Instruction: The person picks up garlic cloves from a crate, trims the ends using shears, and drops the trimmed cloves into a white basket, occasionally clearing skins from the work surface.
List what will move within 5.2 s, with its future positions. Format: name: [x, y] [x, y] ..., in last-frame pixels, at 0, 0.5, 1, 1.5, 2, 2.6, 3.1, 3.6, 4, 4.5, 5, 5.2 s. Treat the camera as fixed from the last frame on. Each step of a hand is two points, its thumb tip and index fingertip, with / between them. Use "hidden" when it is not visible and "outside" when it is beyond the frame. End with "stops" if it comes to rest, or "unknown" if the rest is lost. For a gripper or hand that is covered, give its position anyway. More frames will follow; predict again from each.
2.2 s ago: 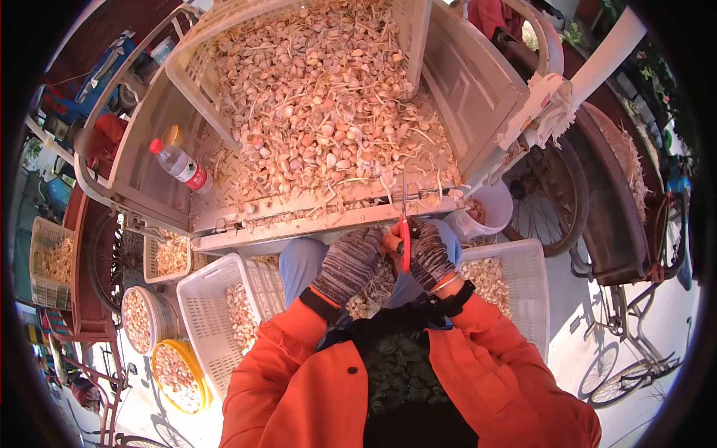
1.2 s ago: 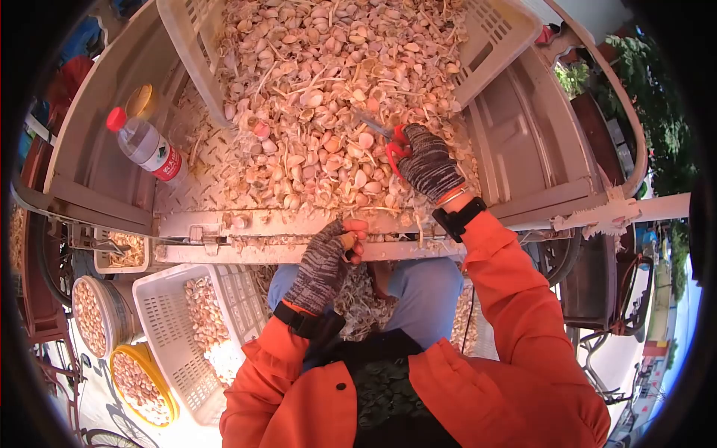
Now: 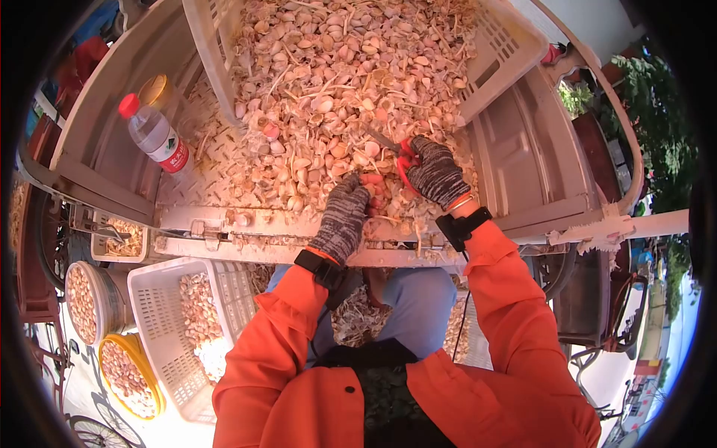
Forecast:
red-handled shears: [400, 151] [435, 194] [498, 233] [584, 337] [562, 290] [438, 314] [430, 301] [453, 227] [452, 237] [457, 274] [466, 284] [461, 293]
pale garlic clove: hidden [417, 195] [468, 247] [558, 347] [541, 276] hidden hidden hidden hidden hidden hidden hidden
garlic clove: hidden [401, 202] [414, 269] [430, 298] [459, 307] [421, 307] [414, 285] [389, 256] hidden hidden hidden hidden
left hand: [371, 186]/[378, 182] [404, 198]/[409, 192] [422, 252]/[432, 246] [431, 298]/[434, 289] [455, 309]/[459, 298] [422, 312]/[421, 294] [410, 291]/[407, 275] [386, 254]/[389, 240] [407, 197]/[411, 188] [421, 233]/[416, 208] [446, 269]/[441, 259] [448, 282]/[443, 272]
right hand: [400, 161]/[405, 147] [420, 207]/[422, 184] [477, 254]/[470, 234] [562, 361]/[560, 340] [550, 292]/[558, 287] [433, 330]/[444, 314] [427, 312]/[437, 298] [446, 244]/[457, 230] [443, 246]/[445, 238] [450, 288]/[456, 274] [456, 304]/[471, 287] [453, 311]/[464, 295]

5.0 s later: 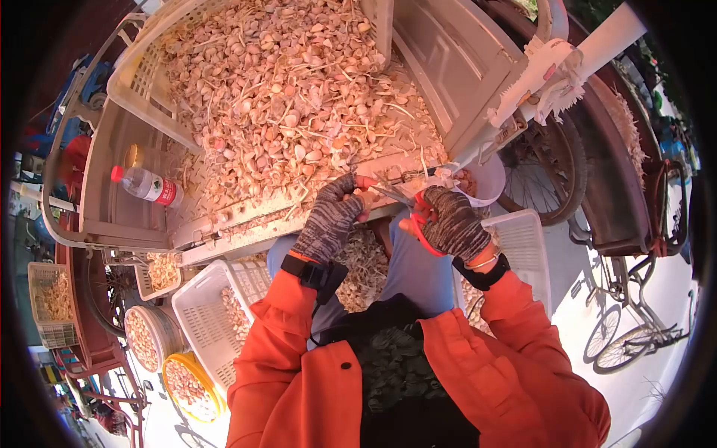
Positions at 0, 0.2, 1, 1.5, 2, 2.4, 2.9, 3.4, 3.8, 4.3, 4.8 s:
red-handled shears: [412, 205] [415, 217] [358, 118] [378, 129] [405, 212] [401, 106] [374, 111] [387, 85] [345, 144] [371, 224] [373, 223]
garlic clove: hidden hidden hidden [359, 151] [359, 204] hidden hidden hidden hidden hidden hidden
garlic clove: hidden hidden hidden hidden hidden hidden hidden hidden [324, 173] [321, 220] [318, 214]
left hand: [369, 194]/[369, 187] [374, 205]/[375, 199] [325, 162]/[341, 171] [358, 154]/[358, 145] [361, 212]/[360, 202] [234, 299]/[230, 295] [281, 194]/[306, 187] [327, 178]/[334, 166] [331, 178]/[329, 165] [320, 224]/[323, 211] [313, 215]/[319, 212]
right hand: [406, 228]/[424, 207] [408, 238]/[422, 219] [366, 128]/[371, 117] [377, 145]/[384, 132] [405, 229]/[409, 217] [400, 119]/[406, 113] [373, 124]/[374, 112] [392, 93]/[395, 83] [329, 162]/[335, 163] [378, 240]/[385, 216] [366, 238]/[380, 238]

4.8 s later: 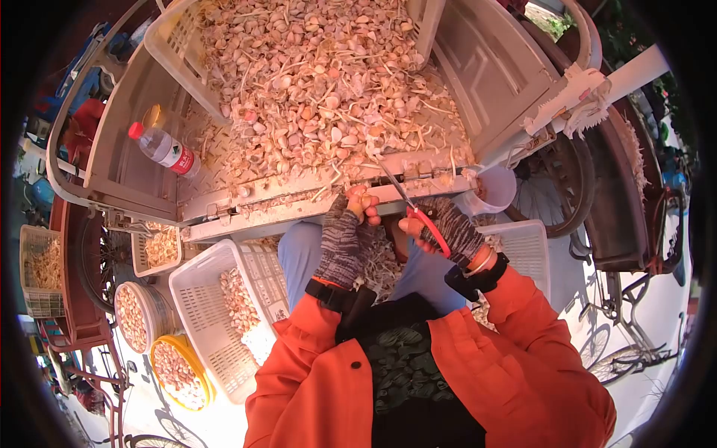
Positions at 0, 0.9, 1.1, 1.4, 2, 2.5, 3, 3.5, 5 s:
red-handled shears: [413, 209] [367, 134] [374, 127] [406, 102] [408, 222] [412, 168] [437, 208] [457, 172] [455, 177]
garlic clove: hidden hidden hidden hidden hidden [370, 137] [410, 182] [373, 169] [385, 174]
left hand: [355, 195]/[360, 193] [346, 169]/[358, 168] [272, 204]/[279, 199] [231, 299]/[221, 300] [365, 153]/[359, 133] [366, 139]/[363, 136] [409, 186]/[406, 172] [374, 171]/[373, 157] [383, 167]/[390, 166]
right hand: [407, 222]/[416, 225] [377, 147]/[375, 127] [380, 137]/[381, 123] [393, 123]/[392, 113] [420, 229]/[419, 217] [408, 188]/[416, 169] [438, 221]/[443, 210] [452, 171]/[450, 185] [439, 186]/[448, 181]

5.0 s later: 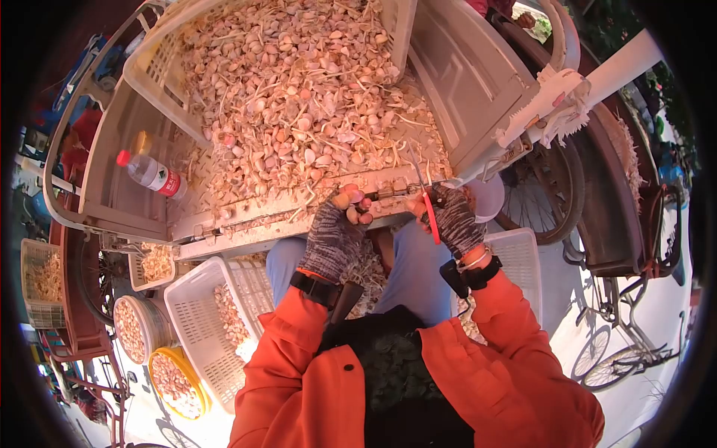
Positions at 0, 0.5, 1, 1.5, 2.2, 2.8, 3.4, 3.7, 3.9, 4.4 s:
red-handled shears: [426, 195] [356, 140] [394, 151] [409, 231] [349, 137] [396, 191] [402, 233] [408, 179] [353, 136] [357, 116]
garlic clove: hidden hidden [363, 175] [370, 212] [333, 195] [341, 218] [368, 254] hidden hidden hidden
garlic clove: hidden hidden hidden hidden hidden [342, 190] [365, 217] [256, 246] hidden hidden
left hand: [348, 191]/[356, 188] [361, 163]/[352, 150] [364, 179]/[369, 169] [370, 214]/[374, 200] [327, 179]/[333, 175] [336, 191]/[345, 186] [361, 222]/[367, 212] [251, 247]/[259, 240] [218, 313]/[212, 311] [264, 213]/[266, 198]
right hand: [409, 206]/[420, 198] [360, 146]/[369, 137] [392, 169]/[399, 160] [412, 244]/[423, 227] [357, 147]/[358, 129] [394, 205]/[404, 180] [396, 252]/[405, 241] [397, 192]/[408, 184] [353, 146]/[358, 138] [345, 137]/[347, 129]

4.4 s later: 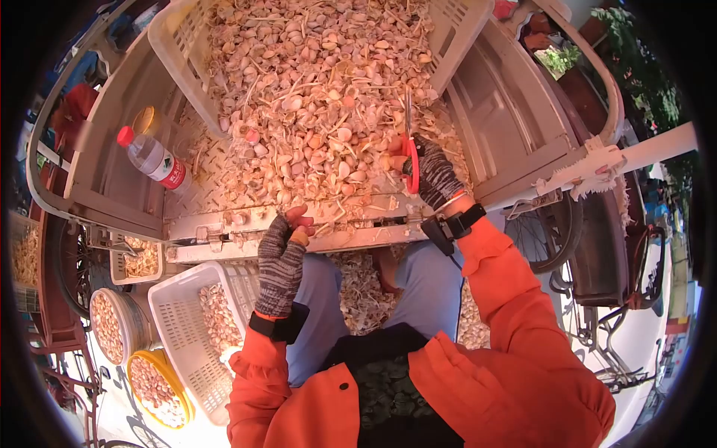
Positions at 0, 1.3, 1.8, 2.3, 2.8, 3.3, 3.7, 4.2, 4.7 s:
red-handled shears: [409, 139] [405, 220] [409, 255] [410, 288] [356, 204] [371, 226] [423, 265] [339, 177] [352, 177]
garlic clove: hidden [350, 191] [372, 243] [372, 268] hidden hidden hidden hidden hidden
left hand: [303, 230]/[303, 213] [356, 202]/[346, 190] [373, 252]/[368, 237] [373, 274]/[370, 262] [329, 244]/[334, 233] [301, 254]/[310, 249] [311, 204]/[298, 181] [308, 202]/[303, 192] [304, 196]/[302, 175]
right hand: [394, 158]/[395, 150] [408, 238]/[413, 220] [413, 266]/[420, 250] [410, 295]/[414, 290] [365, 209]/[361, 194] [371, 252]/[378, 227] [409, 289]/[422, 261] [346, 203]/[349, 179] [353, 191]/[358, 175]

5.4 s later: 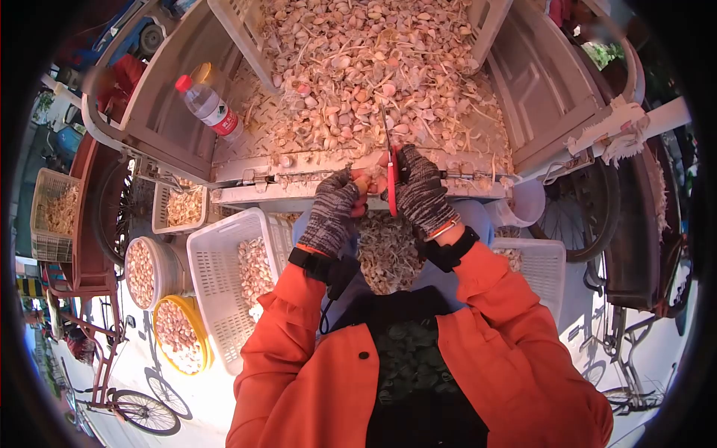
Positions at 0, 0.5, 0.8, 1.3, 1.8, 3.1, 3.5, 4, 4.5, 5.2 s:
red-handled shears: [390, 157] [433, 168] [415, 176] [354, 126] [317, 129] [367, 229] [286, 149] [279, 152] [365, 195] [349, 196]
garlic clove with loose skin: [371, 174] [380, 193] [354, 210] hidden hidden hidden hidden hidden hidden hidden
garlic clove: hidden hidden hidden hidden hidden hidden hidden hidden [347, 249] [298, 231]
left hand: [365, 177]/[365, 173] [370, 199]/[381, 188] [354, 209]/[358, 212] [321, 171]/[333, 172] [303, 164]/[314, 161] [316, 223]/[323, 211] [261, 274]/[243, 261] [284, 190]/[279, 176] [334, 257]/[348, 246] [291, 230]/[297, 219]
right hand: [382, 173]/[390, 156] [412, 196]/[412, 181] [409, 199]/[410, 176] [356, 149]/[355, 125] [324, 143]/[328, 123] [365, 241]/[371, 231] [296, 167]/[294, 145] [283, 166]/[288, 149] [352, 227]/[360, 214] [345, 237]/[360, 207]

